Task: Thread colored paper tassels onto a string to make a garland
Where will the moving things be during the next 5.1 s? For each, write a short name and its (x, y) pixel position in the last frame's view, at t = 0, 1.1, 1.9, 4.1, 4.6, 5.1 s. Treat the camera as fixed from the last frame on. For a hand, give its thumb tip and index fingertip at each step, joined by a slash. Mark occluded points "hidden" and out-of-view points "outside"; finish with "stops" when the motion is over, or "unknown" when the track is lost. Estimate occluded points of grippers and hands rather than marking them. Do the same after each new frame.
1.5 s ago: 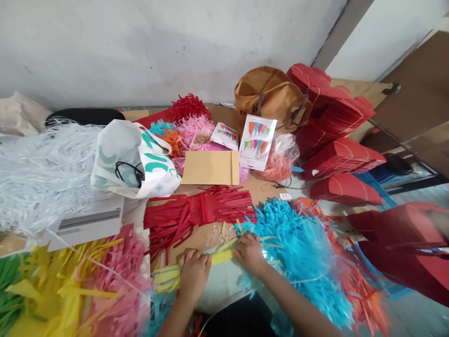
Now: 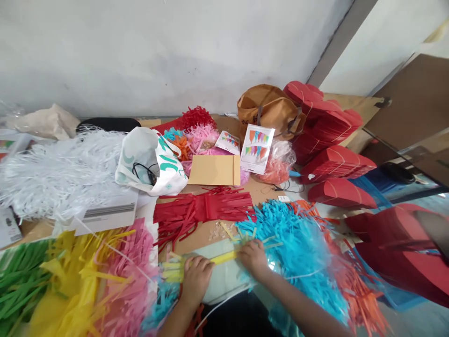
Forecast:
yellow paper tassel: (221, 258) (221, 260) (221, 263) outside outside outside
right hand: (237, 254)/(236, 257) (229, 258)/(230, 261) (238, 256)/(241, 258) outside/(185, 335) (223, 238)/(221, 241) (210, 293)/(210, 287)

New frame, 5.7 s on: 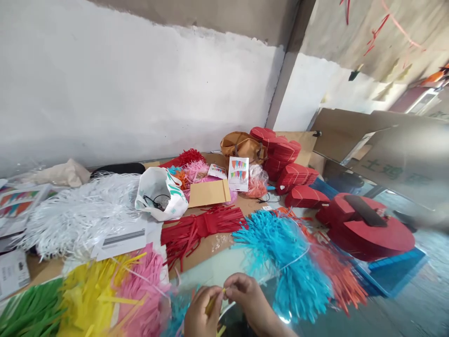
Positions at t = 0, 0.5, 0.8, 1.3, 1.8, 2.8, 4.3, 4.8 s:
yellow paper tassel: (213, 307) (211, 286) (208, 282) (208, 275) (205, 282) (203, 288) (218, 290) (237, 286)
left hand: (222, 292)/(224, 294) (218, 273)/(220, 280) (217, 273)/(220, 279) (216, 266)/(219, 272) (214, 268)/(216, 276) (208, 267)/(211, 270) (228, 281)/(225, 281) (242, 274)/(246, 274)
right hand: (224, 293)/(225, 288) (219, 278)/(221, 275) (217, 273)/(220, 274) (219, 267)/(219, 269) (215, 268)/(217, 268) (210, 268)/(210, 272) (229, 271)/(230, 279) (249, 267)/(248, 273)

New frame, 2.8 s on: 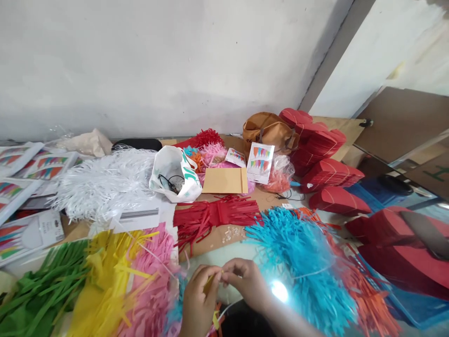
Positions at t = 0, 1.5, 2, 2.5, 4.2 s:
yellow paper tassel: (211, 295) (227, 300) (249, 305) (280, 306) (238, 328)
left hand: (219, 272)/(221, 274) (240, 295)/(237, 291) (259, 291)/(264, 293) (284, 281)/(276, 285) (238, 294)/(235, 294)
right hand: (221, 273)/(220, 275) (244, 286)/(242, 291) (269, 288)/(266, 293) (285, 279)/(282, 285) (255, 299)/(254, 310)

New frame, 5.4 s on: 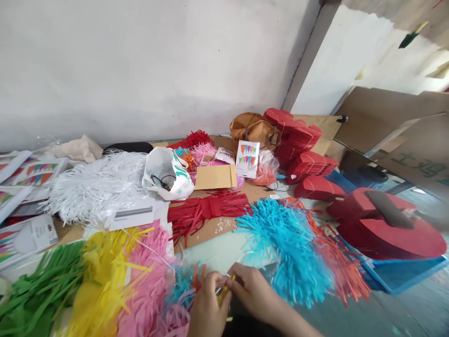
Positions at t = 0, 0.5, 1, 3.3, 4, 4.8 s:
yellow paper tassel: (223, 296) (186, 281) (178, 303) stops
green paper tassel: hidden hidden outside outside (172, 251) (229, 233)
white garland string: (227, 276) hidden hidden (228, 290) stops
left hand: (226, 288)/(224, 283) (199, 287)/(206, 291) (97, 309)/(108, 300) outside (168, 255)/(174, 251) (217, 235)/(222, 226)

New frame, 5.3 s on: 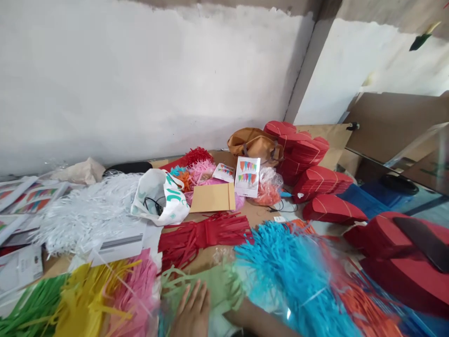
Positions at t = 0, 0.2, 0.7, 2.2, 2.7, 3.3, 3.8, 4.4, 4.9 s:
green paper tassel: (207, 291) (221, 289) (222, 290) (226, 283) (224, 282) (223, 285) (222, 282) (226, 287) (226, 285)
left hand: (200, 308)/(214, 289) (213, 310)/(224, 295) (215, 308)/(223, 304) (221, 294)/(224, 295) (217, 296)/(223, 289) (215, 290)/(217, 296) (214, 286)/(216, 291) (218, 295)/(222, 299) (216, 283)/(214, 290)

